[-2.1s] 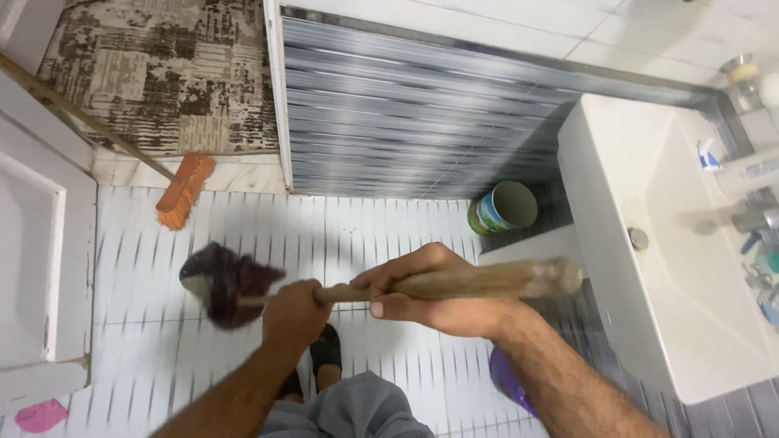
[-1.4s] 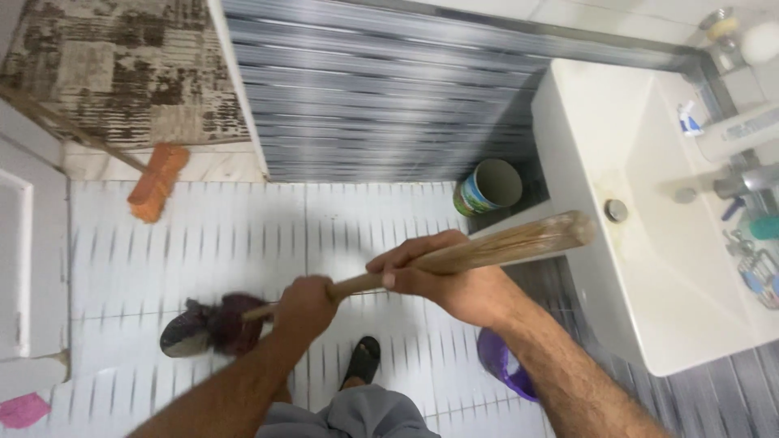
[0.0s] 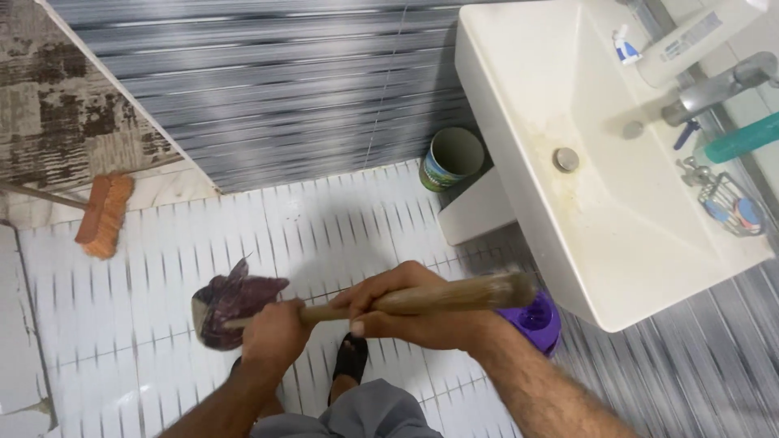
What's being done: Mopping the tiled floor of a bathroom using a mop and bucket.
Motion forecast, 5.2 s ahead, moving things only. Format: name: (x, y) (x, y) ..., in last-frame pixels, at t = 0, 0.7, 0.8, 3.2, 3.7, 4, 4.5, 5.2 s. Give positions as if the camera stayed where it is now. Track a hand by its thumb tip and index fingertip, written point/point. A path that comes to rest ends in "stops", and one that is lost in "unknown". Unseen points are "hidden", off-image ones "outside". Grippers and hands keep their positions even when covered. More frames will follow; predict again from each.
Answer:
wooden-handled mop with maroon head: (319, 313) (418, 289) (431, 290) outside outside outside outside outside
left hand: (315, 313)/(304, 315) (414, 292)/(400, 296) (426, 294)/(411, 297) outside outside outside outside outside
right hand: (353, 331)/(350, 327) (461, 289)/(459, 292) (471, 287)/(474, 297) outside outside outside outside outside

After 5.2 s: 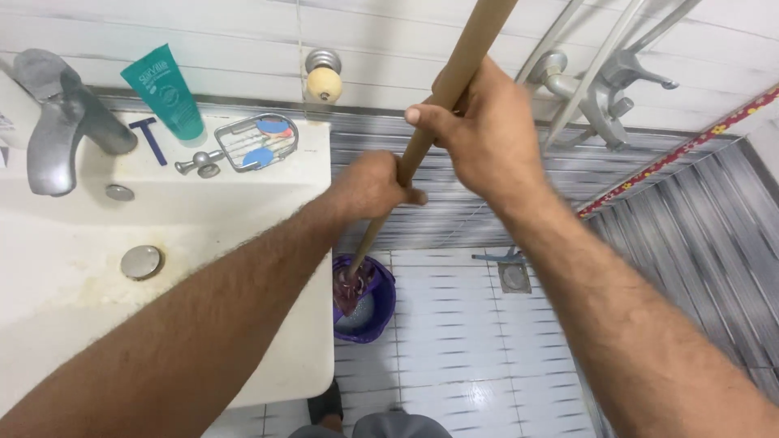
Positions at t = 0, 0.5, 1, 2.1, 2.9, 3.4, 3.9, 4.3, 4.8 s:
wooden-handled mop with maroon head: (392, 201) (385, 186) (380, 176) (416, 204) (449, 206) (445, 189) (426, 171) (406, 172) (400, 172)
purple mop bucket with wringer: (359, 299) (354, 297) (352, 278) (348, 353) (355, 296) stops
left hand: (424, 202)/(403, 191) (401, 212)/(385, 214) (382, 198)/(373, 176) (411, 233)/(399, 238) (437, 238)/(425, 235) (434, 216)/(428, 206) (423, 204)/(414, 199) (404, 206)/(402, 205) (413, 203)/(413, 196)
right hand: (409, 113)/(436, 96) (360, 134)/(384, 150) (359, 151)/(372, 165) (408, 150)/(421, 174) (456, 154)/(465, 180) (443, 137)/(455, 161) (424, 132)/(439, 138) (392, 141)/(405, 158) (386, 152)/(394, 163)

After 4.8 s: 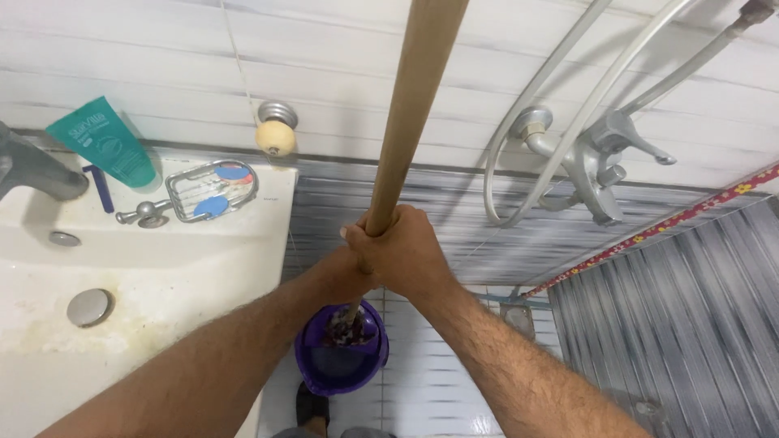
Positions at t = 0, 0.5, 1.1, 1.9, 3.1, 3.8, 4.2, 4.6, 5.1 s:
wooden-handled mop with maroon head: (371, 243) (384, 245) (376, 235) (371, 248) (370, 252) (439, 314) outside outside outside
left hand: (389, 272)/(392, 262) (392, 258)/(396, 232) (387, 248)/(375, 245) (378, 263)/(376, 244) (394, 251)/(393, 235) (486, 247)/(462, 259) (744, 429)/(693, 405) outside outside
right hand: (346, 232)/(358, 242) (360, 236)/(373, 242) (356, 125)/(382, 147) (342, 217)/(360, 237) (347, 225)/(366, 245) (488, 169)/(526, 156) outside outside outside

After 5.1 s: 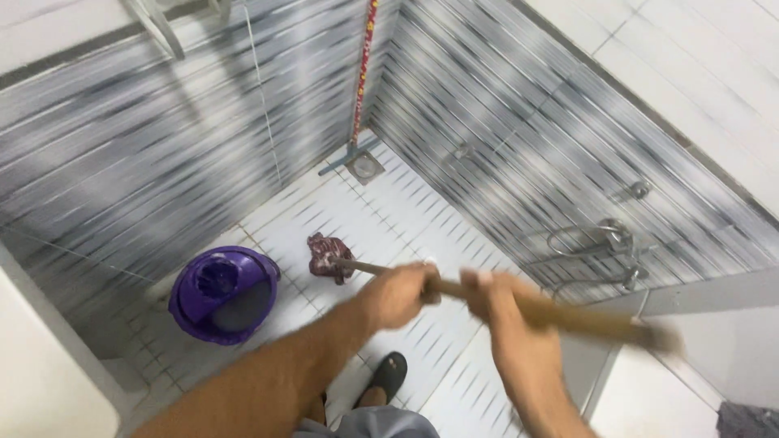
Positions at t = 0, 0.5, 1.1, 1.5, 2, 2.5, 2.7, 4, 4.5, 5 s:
wooden-handled mop with maroon head: (420, 282) (420, 311) (431, 297) (494, 305) (489, 264) (448, 263) (432, 253) (394, 232) (355, 255) (382, 281)
left hand: (433, 296)/(432, 294) (411, 309)/(408, 313) (428, 310)/(413, 273) (500, 334)/(487, 298) (475, 279)/(478, 253) (491, 302)/(474, 272) (468, 279)/(463, 267) (429, 250)/(417, 242) (407, 283)/(397, 240) (399, 309)/(385, 267)
right hand: (489, 277)/(470, 282) (462, 354)/(454, 331) (479, 342)/(469, 320) (559, 366)/(549, 352) (512, 287)/(507, 274) (437, 273)/(429, 270) (417, 267)/(412, 260) (389, 254)/(390, 245) (377, 257)/(375, 251) (421, 297)/(409, 285)

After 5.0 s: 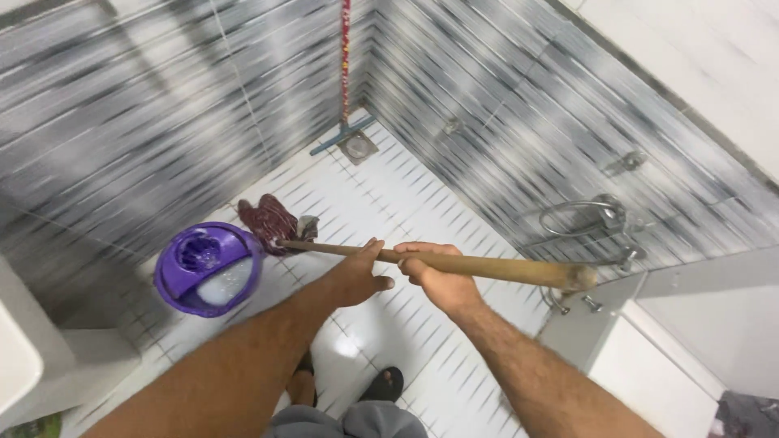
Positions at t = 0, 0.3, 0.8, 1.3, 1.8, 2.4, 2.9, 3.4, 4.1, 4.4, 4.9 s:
wooden-handled mop with maroon head: (371, 254) (420, 268) (530, 272) (575, 231) (538, 187) (656, 254) (756, 337) (698, 313) (563, 200) (509, 166) (477, 143)
left hand: (390, 283)/(377, 244) (437, 282)/(419, 278) (522, 285)/(508, 280) (543, 244)/(533, 243) (514, 208)/(505, 201) (632, 278)/(615, 272) (723, 345)/(698, 343) (669, 329)/(647, 320) (537, 222)/(527, 214) (493, 190)/(488, 183) (473, 166)/(478, 159)
right hand: (405, 265)/(395, 255) (459, 266)/(448, 267) (593, 278)/(580, 276) (654, 239)/(636, 239) (593, 195)/(586, 194) (766, 274)/(740, 273) outside outside/(778, 345) (626, 210)/(612, 206) (546, 174)/(535, 171) (494, 151)/(490, 147)

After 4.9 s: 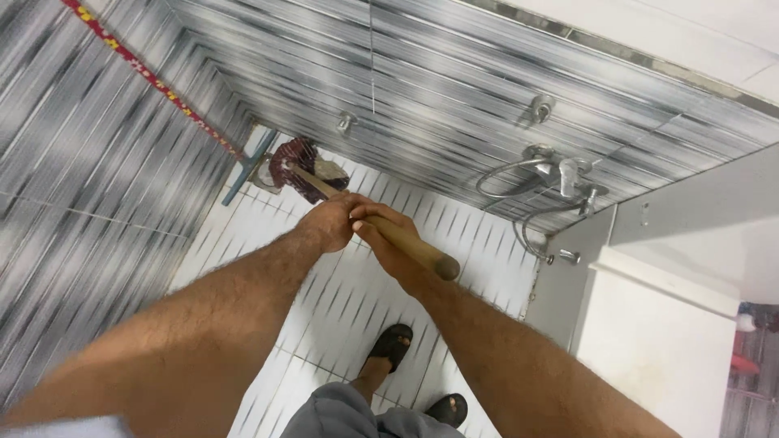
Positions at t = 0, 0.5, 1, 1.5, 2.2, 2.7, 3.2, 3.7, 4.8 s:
wooden-handled mop with maroon head: (344, 203) (342, 229) (402, 258) (559, 326) (734, 425) outside outside (429, 380) (400, 393)
left hand: (358, 224)/(367, 205) (374, 250)/(363, 227) (412, 264)/(390, 250) (551, 321)/(521, 302) (709, 408)/(680, 376) (666, 418)/(639, 384) (593, 436)/(559, 396) (438, 380)/(416, 351) (419, 371)/(400, 352)
right hand: (356, 227)/(351, 218) (376, 250)/(367, 245) (447, 293)/(441, 291) (651, 377)/(638, 370) outside outside outside (461, 430)/(438, 422) outside

